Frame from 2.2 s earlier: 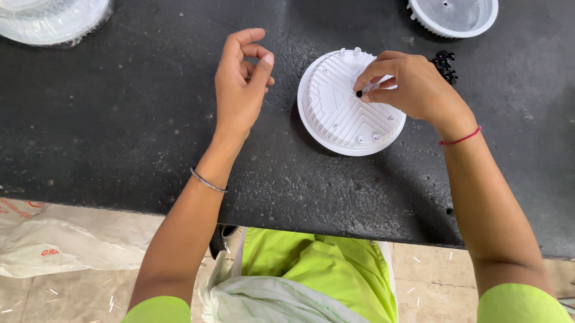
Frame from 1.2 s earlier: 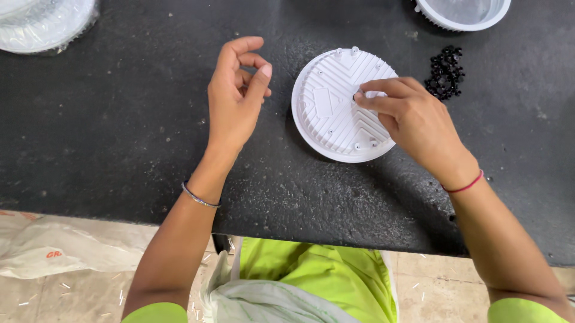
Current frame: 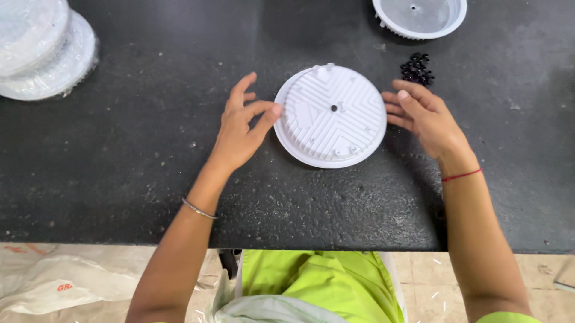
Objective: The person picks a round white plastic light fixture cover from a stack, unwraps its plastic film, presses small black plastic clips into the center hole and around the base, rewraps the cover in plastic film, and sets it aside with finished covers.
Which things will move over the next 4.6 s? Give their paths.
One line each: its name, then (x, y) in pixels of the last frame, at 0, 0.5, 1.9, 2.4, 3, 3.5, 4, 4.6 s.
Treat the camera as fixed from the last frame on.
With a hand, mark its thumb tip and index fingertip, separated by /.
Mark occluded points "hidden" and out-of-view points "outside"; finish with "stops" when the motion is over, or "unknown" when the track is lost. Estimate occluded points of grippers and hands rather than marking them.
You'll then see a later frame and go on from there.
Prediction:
round white ribbed cover: (334, 113) (359, 112) (420, 4) (424, 20) stops
round white ribbed cover: (325, 120) (325, 120) (325, 120) (325, 120) (327, 115) (327, 118) (325, 105) (311, 130)
small black clip: (334, 108) (357, 105) hidden hidden hidden hidden hidden hidden
left hand: (279, 111)/(279, 106) (245, 89)/(229, 66) (249, 91)/(244, 82) (261, 113)/(265, 101) (268, 127)/(276, 114) (272, 134)/(278, 121) (259, 112)/(260, 101) (259, 118)/(266, 108)
right hand: (403, 92)/(392, 83) (417, 88)/(397, 94) (404, 31)/(408, 18) (386, 99)/(381, 82) (384, 111)/(375, 98) (382, 118)/(369, 114) (382, 116)/(380, 107) (412, 71)/(423, 52)

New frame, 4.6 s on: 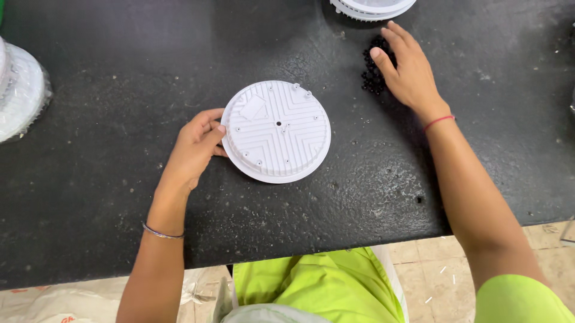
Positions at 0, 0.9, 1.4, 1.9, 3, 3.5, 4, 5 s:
round white ribbed cover: (277, 131) (279, 129) (280, 129) (279, 129) (287, 124) (290, 123) (291, 122) (288, 126)
small black clip: hidden hidden hidden (367, 99) (313, 110) (278, 123) stops
left hand: (224, 126)/(231, 113) (226, 127)/(231, 116) (226, 126)/(231, 116) (226, 126)/(230, 116) (230, 123)/(234, 113) (234, 120)/(236, 113) stops
right hand: (375, 52)/(385, 31) (379, 79)/(376, 71) (379, 85)/(375, 78) (373, 101)/(369, 92) (321, 115)/(311, 101) (286, 125)/(275, 116) (286, 125)/(276, 119) (311, 124)/(282, 128)

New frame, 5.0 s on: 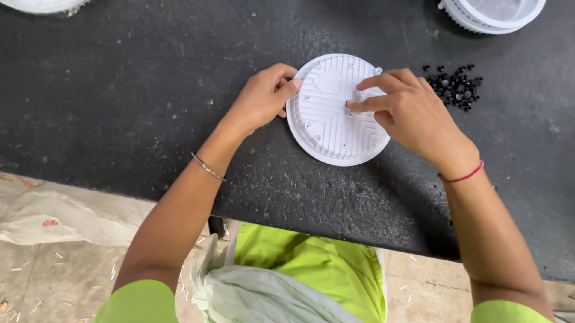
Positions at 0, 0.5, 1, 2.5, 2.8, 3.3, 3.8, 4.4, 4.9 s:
round white ribbed cover: (340, 109) (341, 108) (344, 93) outside stops
film-wrapped white covers: (43, 4) (43, 4) (43, 4) (43, 4) (43, 4) (43, 4) outside (117, 30) (123, 25)
left hand: (299, 82)/(299, 79) (310, 94)/(300, 79) (309, 89)/(307, 54) (256, 32)/(238, 4) (239, 23)/outside outside outside (142, 36)/(156, 38) outside/(52, 28)
right hand: (380, 115)/(350, 109) (382, 114)/(352, 109) (405, 105)/(388, 91) (446, 38)/(442, 32) (426, 86)/(420, 86) (450, 96)/(437, 98) (437, 107)/(425, 103) (409, 123)/(395, 118) (402, 127)/(388, 121)

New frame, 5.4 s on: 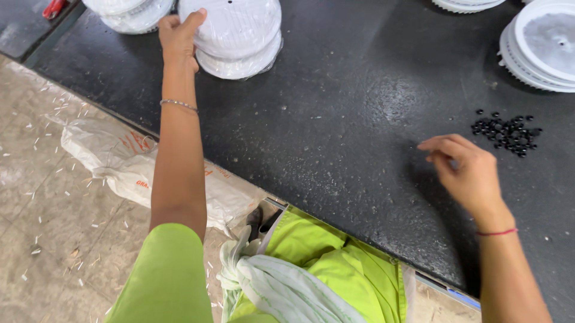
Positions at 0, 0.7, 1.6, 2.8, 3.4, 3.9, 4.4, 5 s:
round white ribbed cover pair: (231, 22) (400, 74) (378, 89) (368, 103) (372, 104) (373, 107) (391, 98) (374, 100)
clear plastic film bag: (231, 22) (395, 77) (375, 86) (369, 101) (394, 106) (403, 103) (410, 95) (385, 110)
left hand: (205, 3)/(184, 7) (351, 59)/(352, 38) (400, 115)/(420, 71) (389, 69)/(381, 71) (401, 86)/(396, 75) (397, 121)/(397, 117) (395, 83)/(389, 81) (329, 55)/(333, 57)
right hand: (438, 155)/(425, 145) (424, 103)/(449, 72) (402, 120)/(425, 79) (396, 126)/(416, 95) (483, 97)/(467, 109) (508, 93)/(494, 104) (451, 103)/(448, 103) (432, 123)/(432, 119)

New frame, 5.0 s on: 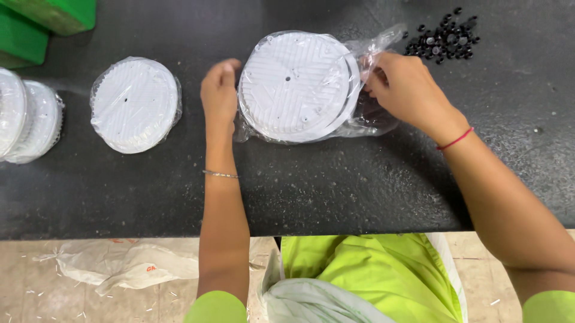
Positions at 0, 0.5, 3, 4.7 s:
round white ribbed cover pair: (297, 86) (305, 89) (367, 39) (350, 54)
left hand: (230, 63)/(237, 61) (250, 73)/(249, 75) (186, 230)/(155, 267) (67, 190)/(43, 192)
right hand: (367, 75)/(365, 70) (361, 77)/(358, 66) (415, 33)/(406, 30) (412, 35)/(400, 32)

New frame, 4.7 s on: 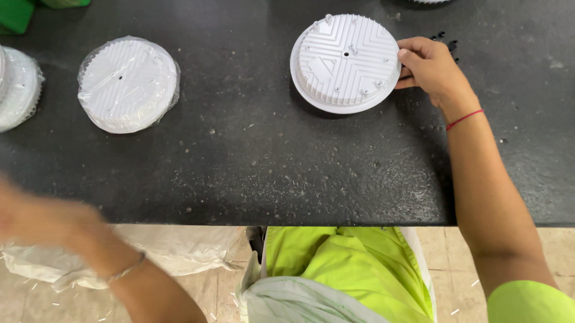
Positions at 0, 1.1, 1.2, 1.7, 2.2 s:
round white ribbed cover pair: (346, 63) (332, 88) (335, 91) (338, 90) (342, 88)
small black clip: hidden hidden hidden (403, 57) (352, 68)
left hand: (51, 160)/(24, 159) (281, 81)/(287, 70) (284, 84)/(290, 74) (286, 85)/(288, 75) (289, 82)/(289, 73)
right hand: (401, 52)/(391, 48) (457, 28)/(456, 21) (433, 40)/(434, 33) (408, 57)/(410, 49) (364, 69)/(358, 57)

